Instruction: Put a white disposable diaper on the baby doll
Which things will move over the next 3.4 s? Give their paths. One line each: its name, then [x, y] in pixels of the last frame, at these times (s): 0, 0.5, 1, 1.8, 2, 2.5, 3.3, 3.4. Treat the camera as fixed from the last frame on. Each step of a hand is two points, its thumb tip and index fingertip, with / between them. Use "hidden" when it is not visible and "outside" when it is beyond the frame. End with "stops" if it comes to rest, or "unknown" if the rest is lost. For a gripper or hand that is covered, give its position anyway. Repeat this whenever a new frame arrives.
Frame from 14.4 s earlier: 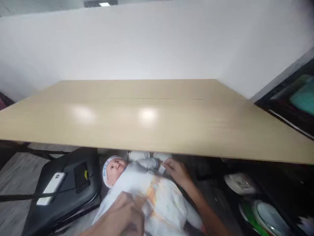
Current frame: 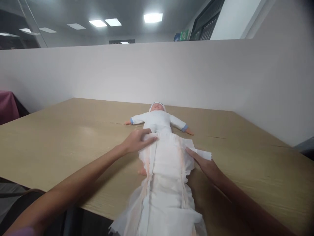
white disposable diaper: [166, 187] [166, 175] [167, 178] [159, 191] [159, 202] [159, 212] [158, 205] [158, 203]
left hand: [157, 138]/[147, 141] [138, 148]/[136, 149] [136, 147]/[130, 151] [152, 143]/[161, 139] [150, 151]/[162, 147] [142, 166]/[161, 172] [164, 162]/[171, 163] [165, 160]/[174, 160]
right hand: [188, 146]/[186, 150] [189, 148]/[190, 161] [196, 146]/[192, 156] [156, 198]/[148, 168] [150, 228]/[143, 186] [150, 234]/[139, 205] [148, 230]/[141, 198] [148, 229]/[142, 193]

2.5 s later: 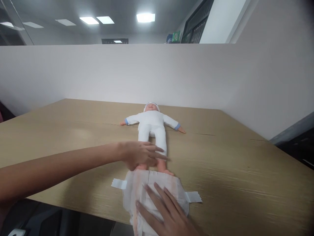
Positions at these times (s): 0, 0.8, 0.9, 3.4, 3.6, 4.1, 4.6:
white disposable diaper: [155, 208] [153, 202] [153, 200] hidden [152, 153] stops
left hand: [137, 166]/[155, 170] [158, 161]/[164, 161] [159, 158]/[167, 158] [166, 144]/[175, 146] [165, 153]/[174, 155] [136, 162]/[142, 156] [132, 161]/[141, 157]
right hand: [146, 230]/[135, 204] [144, 227]/[137, 197] [144, 226]/[137, 192] unknown

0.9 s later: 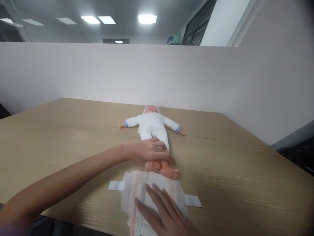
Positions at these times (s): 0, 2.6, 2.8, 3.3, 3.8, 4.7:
white disposable diaper: [152, 208] hidden [152, 158] stops
left hand: [159, 164]/[168, 164] [168, 150]/[177, 153] [166, 159]/[176, 162] [135, 167]/[142, 161] [131, 166]/[141, 162] [130, 173]/[142, 162]

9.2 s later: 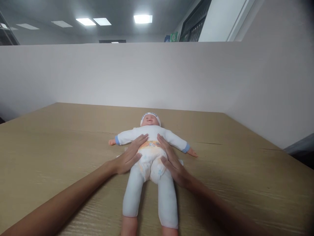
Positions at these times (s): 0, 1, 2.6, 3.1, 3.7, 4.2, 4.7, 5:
white disposable diaper: [152, 161] [150, 167] [150, 165] [150, 164] [149, 161] [142, 160] [148, 166] [147, 167]
left hand: [141, 153]/[148, 138] [174, 165]/[171, 158] [165, 155]/[168, 131] [163, 144]/[169, 134] [148, 135]/[154, 130] [124, 155]/[120, 152] [126, 152]/[122, 151] [126, 147]/[124, 141]
right hand: [161, 156]/[158, 138] [171, 164]/[179, 168] unknown

